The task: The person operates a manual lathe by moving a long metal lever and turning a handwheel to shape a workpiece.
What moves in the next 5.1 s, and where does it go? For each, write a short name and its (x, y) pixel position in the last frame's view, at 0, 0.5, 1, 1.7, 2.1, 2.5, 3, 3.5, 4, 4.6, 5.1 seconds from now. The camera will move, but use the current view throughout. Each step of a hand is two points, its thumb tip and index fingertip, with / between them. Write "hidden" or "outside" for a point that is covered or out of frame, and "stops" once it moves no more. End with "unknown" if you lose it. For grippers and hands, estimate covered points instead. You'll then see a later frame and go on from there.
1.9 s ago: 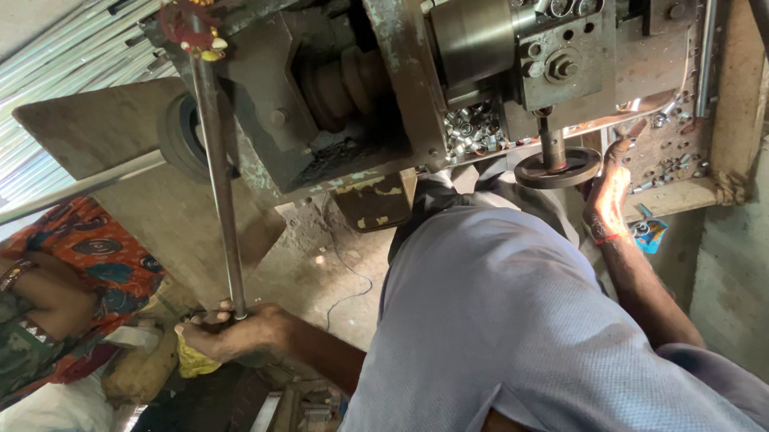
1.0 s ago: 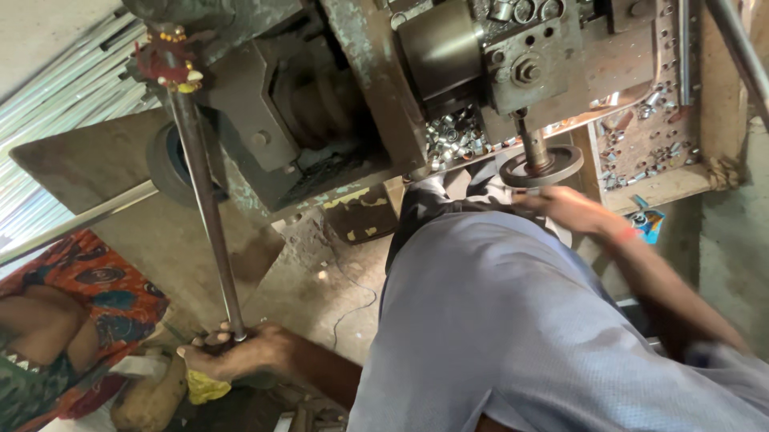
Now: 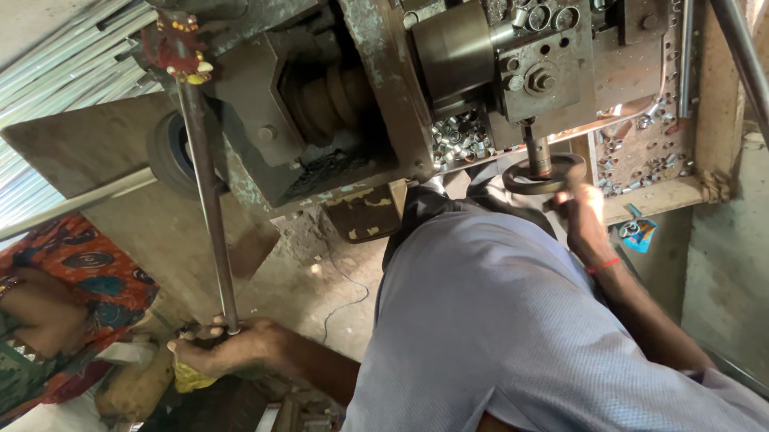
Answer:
right hand: (563, 159)/(545, 188) (615, 131)/(577, 173) (513, 178)/(510, 169) (508, 190)/(507, 181) (519, 179)/(522, 181) (618, 135)/(573, 172) (553, 159)/(547, 189) (529, 200)/(517, 196) (511, 190)/(518, 182) (610, 141)/(577, 179) (623, 133)/(589, 169)

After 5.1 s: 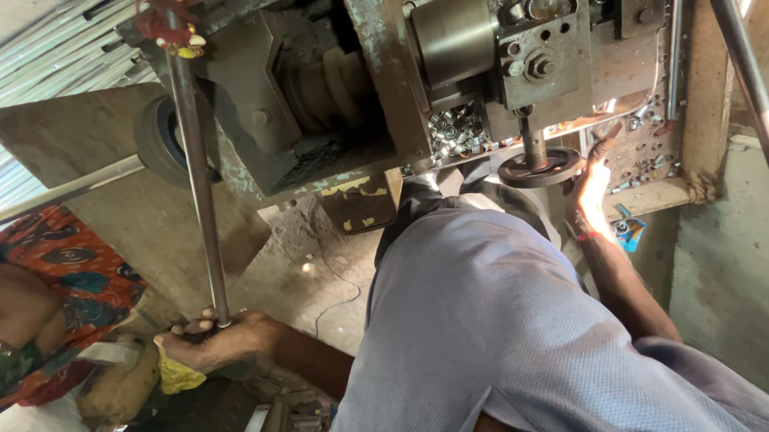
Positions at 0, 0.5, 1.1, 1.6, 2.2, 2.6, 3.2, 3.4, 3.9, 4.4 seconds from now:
right hand: (617, 129)/(582, 165) (551, 163)/(537, 165) (511, 187)/(504, 188) (566, 152)/(543, 177) (594, 134)/(566, 175) (542, 156)/(539, 169) (508, 181)/(503, 171) (539, 159)/(527, 161) (607, 135)/(572, 173) (569, 146)/(554, 184)

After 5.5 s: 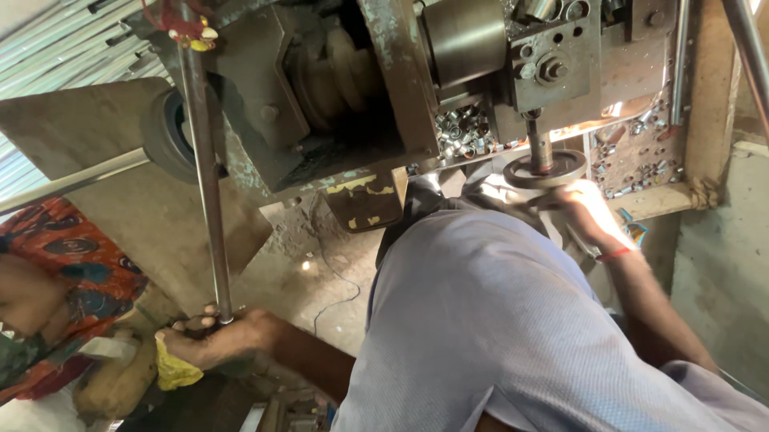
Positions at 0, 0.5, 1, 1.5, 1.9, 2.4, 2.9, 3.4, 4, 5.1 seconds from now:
left hand: (164, 337)/(175, 326) (162, 343)/(175, 320) (177, 343)/(190, 330) (233, 315)/(199, 333) (216, 317)/(186, 342) (168, 339)/(177, 329) (167, 342)/(182, 328) (168, 342)/(182, 330) (169, 342)/(181, 329) (161, 341)/(182, 331)
right hand: (530, 175)/(521, 175) (495, 188)/(501, 197) (536, 189)/(529, 176) (507, 177)/(500, 170) (502, 182)/(497, 178) (509, 186)/(512, 175) (608, 144)/(571, 188) (609, 138)/(574, 183) (525, 178)/(527, 174) (518, 180)/(522, 164)

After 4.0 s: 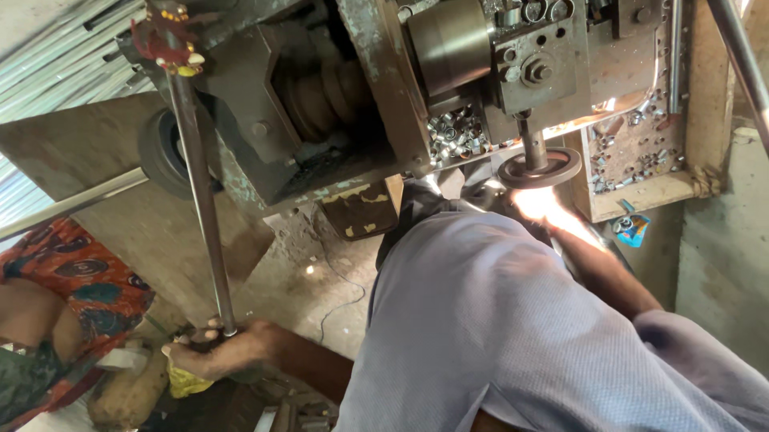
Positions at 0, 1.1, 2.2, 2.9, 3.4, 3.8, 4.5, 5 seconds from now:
right hand: (521, 175)/(524, 172) (515, 178)/(519, 162) (591, 140)/(562, 184) (514, 178)/(514, 178) (538, 175)/(524, 173) (573, 152)/(547, 186) (600, 137)/(571, 183) (537, 185)/(519, 184)

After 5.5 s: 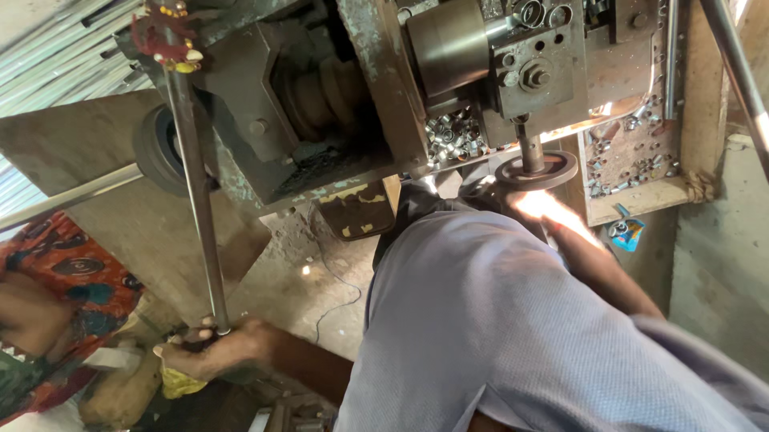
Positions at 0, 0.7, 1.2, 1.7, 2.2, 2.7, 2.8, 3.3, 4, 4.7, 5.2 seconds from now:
right hand: (500, 192)/(490, 177) (599, 144)/(570, 181) (616, 130)/(576, 166) (529, 157)/(532, 159) (503, 173)/(503, 163) (506, 181)/(514, 170) (514, 175)/(516, 184) (602, 131)/(569, 170) (535, 172)/(534, 178) (525, 190)/(512, 196) (591, 150)/(554, 179)

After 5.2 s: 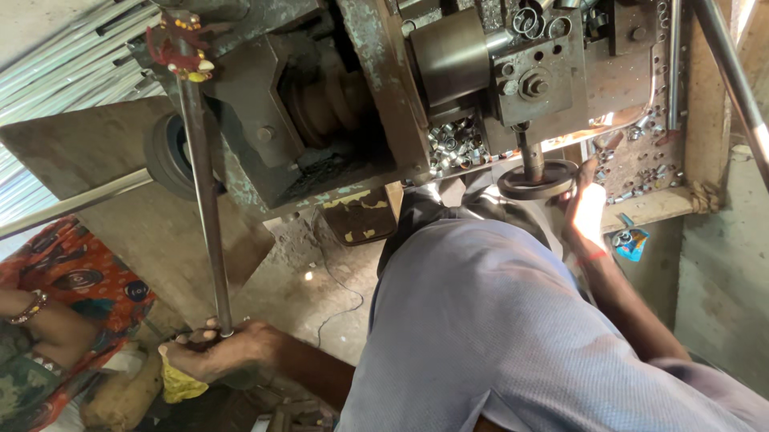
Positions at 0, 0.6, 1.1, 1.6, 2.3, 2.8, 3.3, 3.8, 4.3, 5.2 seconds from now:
right hand: (593, 159)/(556, 188) (616, 146)/(579, 181) (542, 183)/(529, 185) (511, 184)/(515, 175) (597, 155)/(562, 190) (607, 144)/(574, 185) (545, 180)/(533, 184) (513, 182)/(511, 175) (512, 188)/(510, 194) (556, 158)/(545, 203)

